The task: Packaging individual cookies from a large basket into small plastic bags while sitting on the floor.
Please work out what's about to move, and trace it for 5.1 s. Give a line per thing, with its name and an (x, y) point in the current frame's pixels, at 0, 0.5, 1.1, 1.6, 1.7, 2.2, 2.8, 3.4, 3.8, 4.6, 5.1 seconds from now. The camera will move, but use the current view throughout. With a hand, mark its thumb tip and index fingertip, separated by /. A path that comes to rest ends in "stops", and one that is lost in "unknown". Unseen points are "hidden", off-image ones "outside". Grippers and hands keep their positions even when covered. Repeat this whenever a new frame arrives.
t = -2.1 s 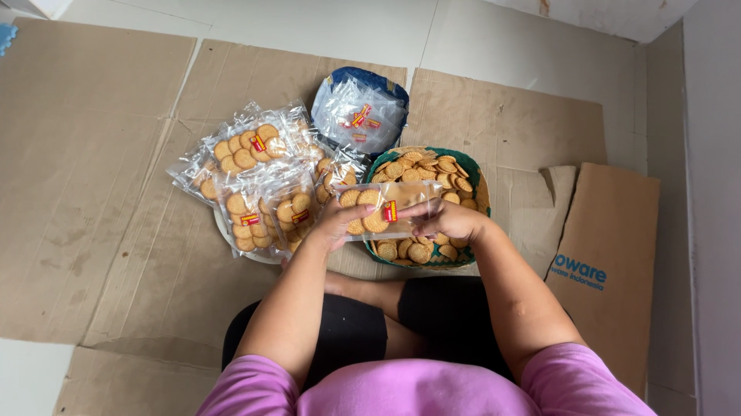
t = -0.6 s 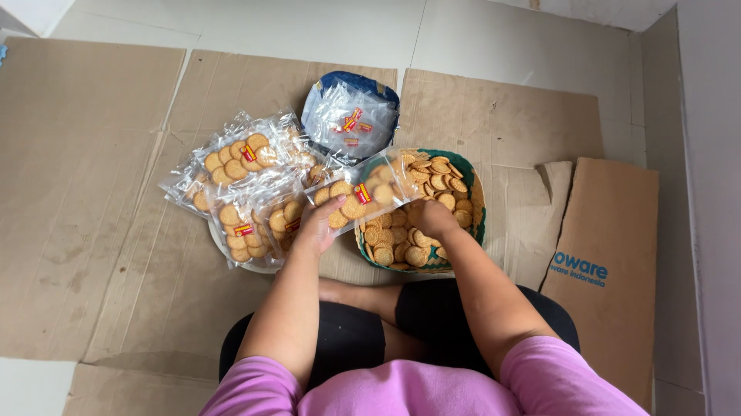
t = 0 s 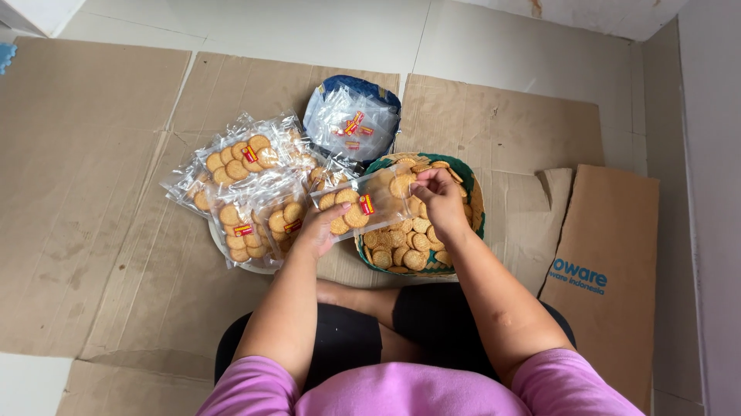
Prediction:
clear plastic bag of cookies with red label: (362, 205) (372, 214) (373, 207) (380, 211) (380, 216) (386, 251) (380, 215) (357, 202) (370, 205) (388, 222) (387, 232)
round golden cookie: (402, 185) (388, 218) (382, 201) (389, 204) (386, 208) (386, 237) (368, 202) (340, 198) (360, 196) (381, 219) (386, 223)
round golden cookie: hidden hidden hidden hidden hidden hidden hidden hidden hidden (430, 166) (407, 204)
left hand: (346, 208)/(342, 198) (357, 218)/(351, 202) (361, 216)/(354, 201) (367, 220)/(364, 206) (361, 216)/(363, 202) (393, 265)/(393, 237) (378, 232)/(376, 207) (372, 220)/(364, 196) (375, 224)/(368, 202) (386, 246)/(385, 224) (389, 249)/(389, 228)
right hand: (412, 185)/(420, 173) (398, 216)/(397, 214) (392, 215)/(389, 192) (404, 213)/(401, 194) (404, 217)/(400, 199) (398, 233)/(391, 222) (413, 177)/(409, 168) (400, 230)/(401, 203) (415, 224)/(409, 205) (435, 170)/(443, 149) (406, 208)/(408, 201)

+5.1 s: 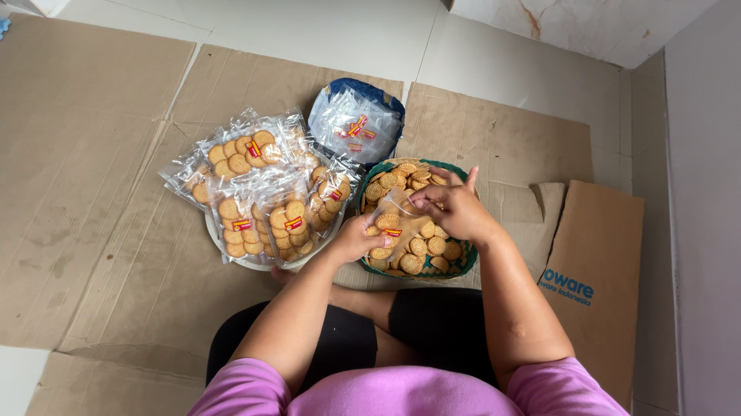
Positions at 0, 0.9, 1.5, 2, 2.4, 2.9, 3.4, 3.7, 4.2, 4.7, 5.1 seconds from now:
clear plastic bag of cookies with red label: (390, 230) (396, 241) (396, 245) (392, 247) (389, 246) (391, 257) (387, 245) (383, 239) (380, 221) (380, 223) (382, 232)
round golden cookie: (415, 203) (409, 236) (408, 244) (403, 245) (400, 245) (405, 255) (399, 243) (389, 242) (385, 223) (387, 226) (389, 237)
left hand: (390, 247)/(390, 227) (384, 267)/(400, 228) (396, 265)/(401, 228) (401, 255)/(405, 230) (397, 247)/(399, 230) (401, 259)/(404, 234) (397, 249)/(399, 226) (387, 247)/(391, 225) (380, 232)/(383, 206) (381, 240)/(384, 207) (384, 248)/(391, 216)
right hand: (413, 207)/(415, 201) (413, 234)/(414, 227) (409, 237)/(413, 227) (411, 237)/(409, 232) (408, 236)/(407, 229) (407, 247)/(408, 237) (404, 233)/(399, 226) (405, 218)/(405, 216) (417, 241)/(423, 235) (418, 236)/(419, 234) (435, 182)/(442, 159)

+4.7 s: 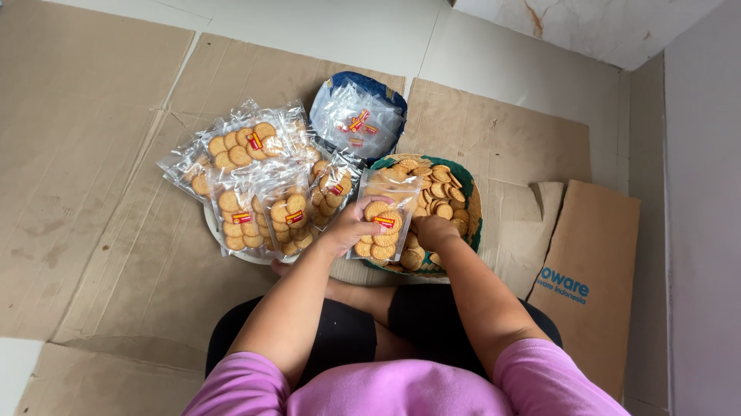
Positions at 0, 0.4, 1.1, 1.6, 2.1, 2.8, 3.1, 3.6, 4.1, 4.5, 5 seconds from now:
clear plastic bag of cookies with red label: (383, 218) (386, 227) (388, 238) (390, 238) (383, 222) (379, 216) (381, 217) (386, 225) (386, 231) (381, 237) (380, 246)
round golden cookie: hidden (438, 171) (400, 223) (393, 218) (377, 205) (371, 199) (372, 202) (381, 209) (384, 220) (385, 225) (389, 230)
round golden cookie: hidden hidden hidden hidden hidden hidden hidden (438, 182) (422, 195) (410, 222) (406, 235)
left hand: (385, 235)/(388, 202) (388, 243)/(394, 212) (393, 249)/(401, 220) (400, 238)/(404, 223) (387, 217)/(388, 211) (378, 210)/(378, 203) (382, 213)/(382, 203) (387, 224)/(388, 209) (391, 236)/(394, 217) (390, 242)/(394, 222) (391, 246)/(396, 223)
right hand: (420, 232)/(421, 230) (439, 178)/(447, 155) (411, 227)/(416, 205) (401, 218)/(403, 206) (422, 192)/(427, 174) (435, 263)/(437, 248) (436, 262)/(436, 251) (433, 199)/(429, 187) (416, 198)/(420, 188) (412, 231)/(412, 220) (409, 239)/(412, 234)

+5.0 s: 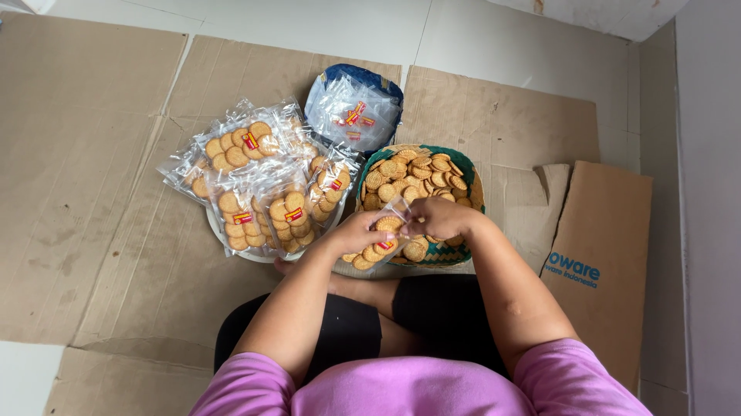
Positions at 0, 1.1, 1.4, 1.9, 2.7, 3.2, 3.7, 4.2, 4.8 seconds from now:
clear plastic bag of cookies with red label: (379, 240) (379, 234) (379, 235) (382, 224) (391, 224) (394, 230) (403, 234) (398, 224) (400, 227)
left hand: (391, 240)/(395, 216) (389, 224)/(392, 208) (391, 221)/(392, 209) (382, 198)/(384, 199) (378, 196)/(378, 196) (385, 203)/(383, 203) (388, 205)/(387, 203) (377, 198)/(377, 198) (385, 200)/(384, 198)
right hand: (407, 233)/(411, 227) (405, 223)/(407, 216) (402, 225)/(403, 217) (391, 197)/(402, 188) (396, 194)/(399, 194) (396, 197)/(403, 199) (386, 201)/(395, 200) (402, 190)/(405, 194) (391, 194)/(401, 197)

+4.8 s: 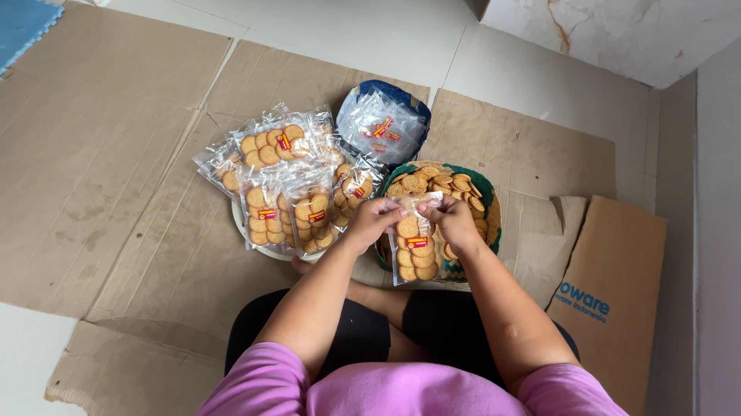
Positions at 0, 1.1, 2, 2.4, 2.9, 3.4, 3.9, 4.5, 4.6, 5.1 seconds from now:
clear plastic bag of cookies with red label: (416, 239) (410, 236) (374, 208) (281, 137) (284, 155) (284, 155) (377, 137) (358, 116) (332, 103) (324, 144)
left hand: (404, 211)/(402, 210) (388, 205)/(387, 207) (341, 186)/(343, 182) (249, 165)/(241, 170) (250, 173)/(237, 173) (277, 169)/(261, 154) (412, 254)/(418, 233) (406, 273)/(399, 261) (402, 272)/(396, 258) (395, 273)/(383, 260)
right hand: (412, 205)/(421, 209) (425, 203)/(429, 208) (425, 200)/(423, 201) (426, 207)/(425, 202) (418, 215)/(417, 213) (416, 223)/(415, 221) (379, 145)/(370, 131) (375, 118)/(380, 109) (366, 100)/(367, 97) (351, 127)/(348, 123)

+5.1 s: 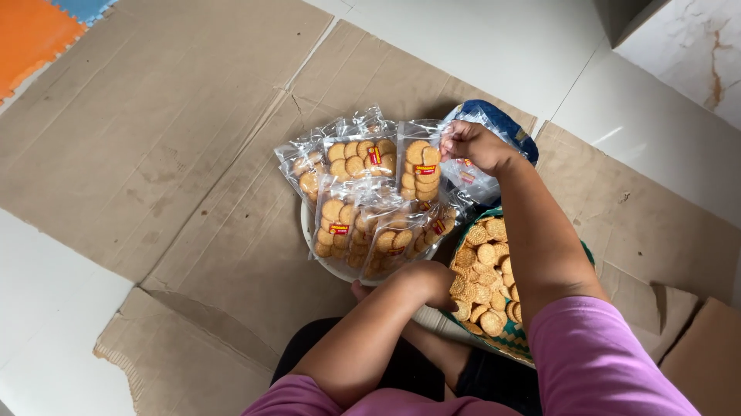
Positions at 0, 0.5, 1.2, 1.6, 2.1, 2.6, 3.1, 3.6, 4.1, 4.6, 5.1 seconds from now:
clear plastic bag of cookies with red label: (421, 165) (404, 208) stops
empty clear plastic bag with red label: hidden (468, 161) (471, 160) (514, 174) (472, 273) (455, 303) (456, 324) (463, 324) (479, 317) (470, 292) (445, 255)
left hand: (455, 313)/(441, 292) (455, 314)/(443, 290) (454, 306)/(450, 281) (461, 296)/(459, 278) (440, 221)/(489, 234) (452, 244)/(494, 269) (488, 294)/(499, 292) (481, 332)/(507, 298) (480, 324)/(487, 293) (480, 266)/(490, 264) (437, 220)/(456, 219)
right hand: (444, 146)/(442, 141) (466, 154)/(469, 145) (469, 195)/(483, 160) (517, 208)/(520, 199) (489, 329)/(489, 296) (498, 288)/(518, 255) (482, 308)/(487, 303) (494, 327)/(494, 324) (508, 325)/(513, 331) (520, 280)/(525, 273) (483, 274)/(492, 257)

